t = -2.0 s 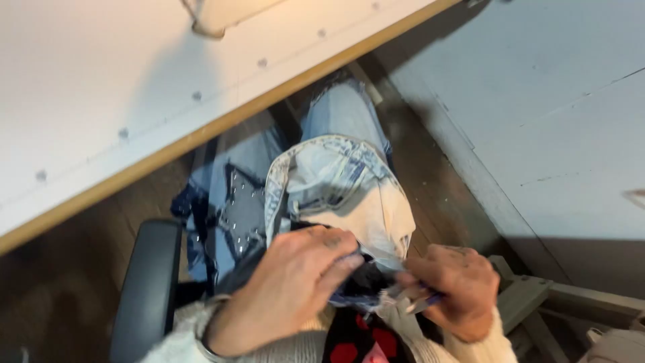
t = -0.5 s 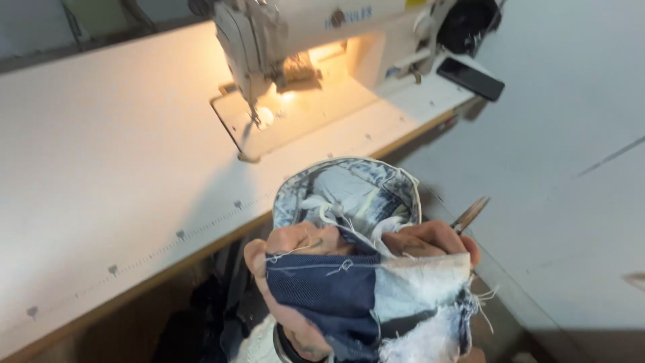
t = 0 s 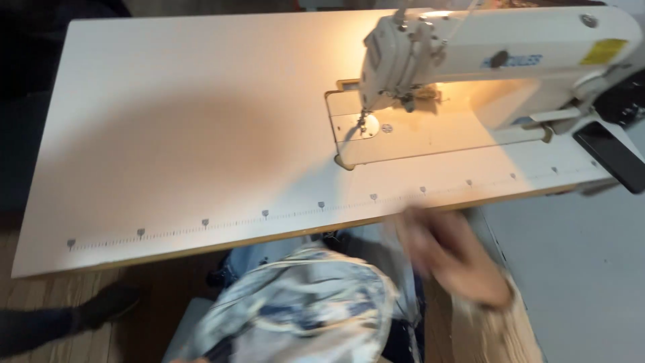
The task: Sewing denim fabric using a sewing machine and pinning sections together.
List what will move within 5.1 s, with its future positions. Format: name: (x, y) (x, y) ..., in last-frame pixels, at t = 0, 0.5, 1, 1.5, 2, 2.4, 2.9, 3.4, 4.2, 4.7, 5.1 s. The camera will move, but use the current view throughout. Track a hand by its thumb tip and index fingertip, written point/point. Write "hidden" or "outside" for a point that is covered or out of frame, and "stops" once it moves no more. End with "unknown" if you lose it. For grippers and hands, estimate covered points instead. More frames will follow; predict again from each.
patchwork denim piece with dark panel: (344, 320) (251, 291) (405, 287) (444, 314) (441, 297) (425, 308) (448, 303) (478, 289) (470, 311) (479, 322) (482, 324)
right hand: (392, 235)/(381, 241) (232, 120)/(235, 72) (466, 313)/(466, 304) (490, 318)/(482, 315) (500, 321)/(501, 304) outside/(479, 336) (473, 309)/(477, 314) (489, 334)/(516, 342) (511, 362)/(530, 356) outside outside

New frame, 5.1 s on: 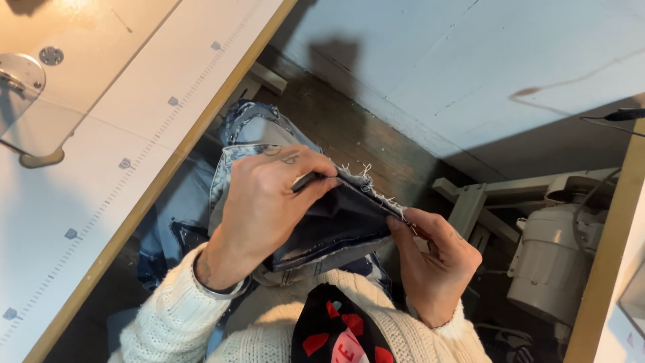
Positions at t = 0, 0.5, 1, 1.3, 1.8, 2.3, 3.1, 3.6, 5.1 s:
patchwork denim piece with dark panel: (324, 222) (324, 226) (320, 227) (323, 238) (336, 255) (331, 215) (331, 195) (316, 178) (314, 151)
left hand: (332, 183)/(330, 173) (345, 181)/(338, 170) (337, 179)/(335, 175) (336, 194)/(333, 187) (375, 215)/(377, 207) (334, 236)/(310, 215) (314, 178)/(302, 157) (305, 186)/(303, 162) (307, 169)/(296, 142)
right hand: (393, 225)/(404, 214) (407, 225)/(415, 218) (418, 218)/(423, 216) (422, 218)/(427, 215) (379, 225)/(397, 193) (418, 178)/(414, 170) (404, 136)/(399, 143) (407, 121)/(403, 124) (390, 87)/(384, 89)

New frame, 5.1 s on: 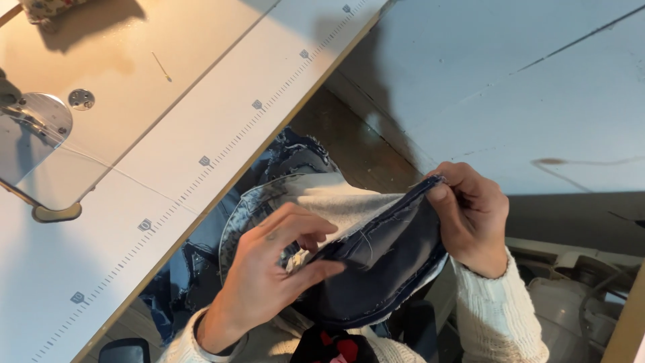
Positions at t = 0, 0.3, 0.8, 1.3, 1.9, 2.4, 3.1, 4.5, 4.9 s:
patchwork denim piece with dark panel: (348, 244) (347, 246) (360, 252) (356, 251) (361, 256) (360, 258) (365, 268) (351, 256) (346, 257)
left hand: (342, 272)/(333, 238) (335, 260)/(341, 246) (353, 253)/(346, 232) (351, 248)/(364, 239) (348, 203)/(351, 190) (347, 211)/(354, 198) (386, 244)/(402, 235) (349, 244)/(349, 231) (348, 249)/(345, 235)
right hand: (433, 186)/(425, 184) (432, 181)/(425, 178) (420, 183)/(416, 185) (422, 186)/(417, 187) (415, 194)/(416, 193) (416, 193)/(421, 191) (410, 198)/(416, 195) (419, 196)/(418, 194) (425, 194)/(423, 192)

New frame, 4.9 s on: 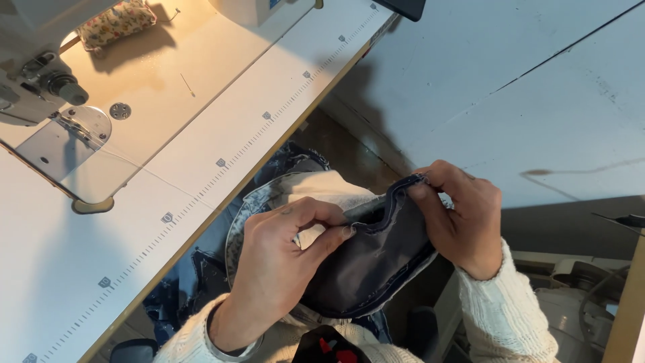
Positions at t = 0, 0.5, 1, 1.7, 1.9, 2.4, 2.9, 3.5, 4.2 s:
patchwork denim piece with dark panel: (343, 247) (352, 247) (343, 252) (332, 243) (330, 241) outside outside outside outside
left hand: (344, 237)/(341, 224) (336, 249)/(328, 240) (318, 281)/(312, 269) (307, 251)/(304, 227) (305, 258)/(302, 229) outside outside outside outside
right hand: (413, 188)/(411, 186) (455, 221)/(429, 166) (411, 250)/(432, 229) (408, 226)/(407, 202) (436, 211)/(435, 200) (572, 143)/outside (200, 317)/(192, 311) (68, 322)/(60, 308) (186, 310)/(184, 318)

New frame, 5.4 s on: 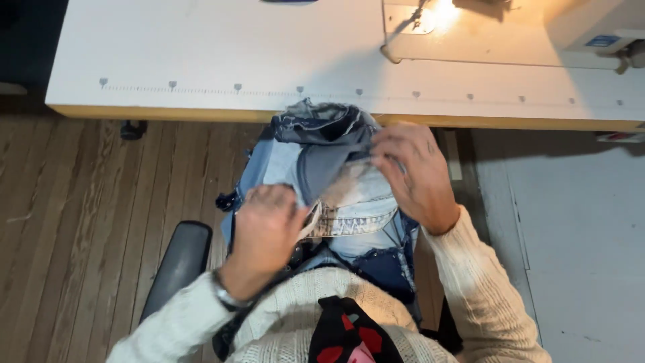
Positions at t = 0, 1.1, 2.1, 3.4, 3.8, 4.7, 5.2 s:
patchwork denim piece with dark panel: (331, 169) (334, 191) (340, 186) (346, 190) (336, 212) (336, 214) (340, 204)
left hand: (312, 205)/(293, 207) (321, 243)/(324, 241) (254, 271)/(263, 268) (336, 271)/(326, 284) (324, 306)/(336, 299) (329, 230)/(302, 220) (294, 154)/(299, 160)
right hand: (371, 156)/(371, 146) (389, 229)/(378, 232) (393, 257)/(397, 263) (407, 258)/(413, 274) (376, 320)/(367, 296) (386, 196)/(397, 179) (367, 166)/(395, 159)

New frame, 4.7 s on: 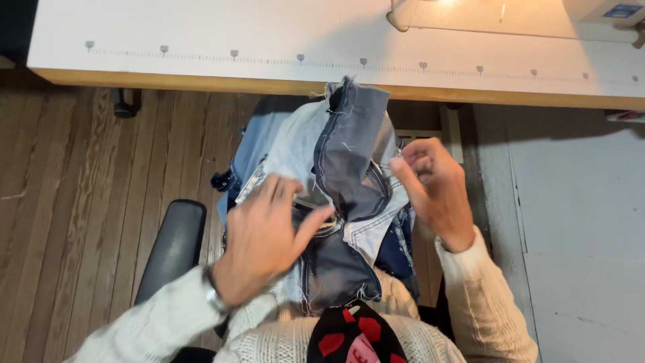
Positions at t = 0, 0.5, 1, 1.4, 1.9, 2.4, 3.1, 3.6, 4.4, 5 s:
patchwork denim piece with dark panel: (335, 197) (339, 185) (342, 191) (338, 182) (336, 191) (341, 190) (349, 192) (354, 197) (354, 193) (359, 193)
left hand: (328, 213)/(300, 203) (291, 132)/(296, 139) (315, 191)/(305, 192) (312, 275)/(330, 238) (300, 191)/(283, 192) (304, 185)/(297, 183) (323, 139)/(308, 130) (333, 124)/(332, 127) (327, 83)/(324, 72) (332, 88)/(328, 79)
right hand: (386, 178)/(396, 160) (366, 147)/(395, 140) (373, 207)/(392, 186) (367, 272)/(352, 243) (398, 177)/(399, 172) (395, 125)/(396, 122) (395, 106)/(409, 93) (387, 96)/(406, 84) (405, 74)/(412, 62) (403, 71)/(403, 65)

